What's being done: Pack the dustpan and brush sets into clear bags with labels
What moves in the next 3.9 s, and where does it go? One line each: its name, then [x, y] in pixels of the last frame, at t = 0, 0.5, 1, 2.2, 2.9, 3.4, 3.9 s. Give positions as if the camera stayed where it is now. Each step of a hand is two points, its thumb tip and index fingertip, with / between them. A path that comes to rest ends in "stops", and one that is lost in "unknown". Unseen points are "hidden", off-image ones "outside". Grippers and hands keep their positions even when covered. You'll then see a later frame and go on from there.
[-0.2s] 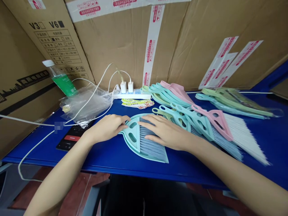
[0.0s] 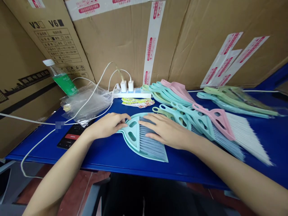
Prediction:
light teal dustpan: [142, 140] [139, 139] [142, 143] [151, 145] [150, 144] [141, 140] [139, 139]
teal hand brush with blue bristles: [139, 134] [135, 134] [139, 136] [146, 137] [145, 136] [137, 134] [135, 133]
left hand: [127, 125]/[132, 122] [125, 127]/[131, 123] [130, 125]/[137, 122] [133, 128]/[128, 132] [132, 130]/[124, 134] [124, 126]/[118, 130] [123, 126]/[119, 130]
right hand: [145, 133]/[137, 124] [161, 118]/[148, 119] [154, 121]/[144, 113] [139, 152]/[136, 122] [139, 155]/[134, 122] [144, 139]/[141, 119] [149, 124]/[142, 120]

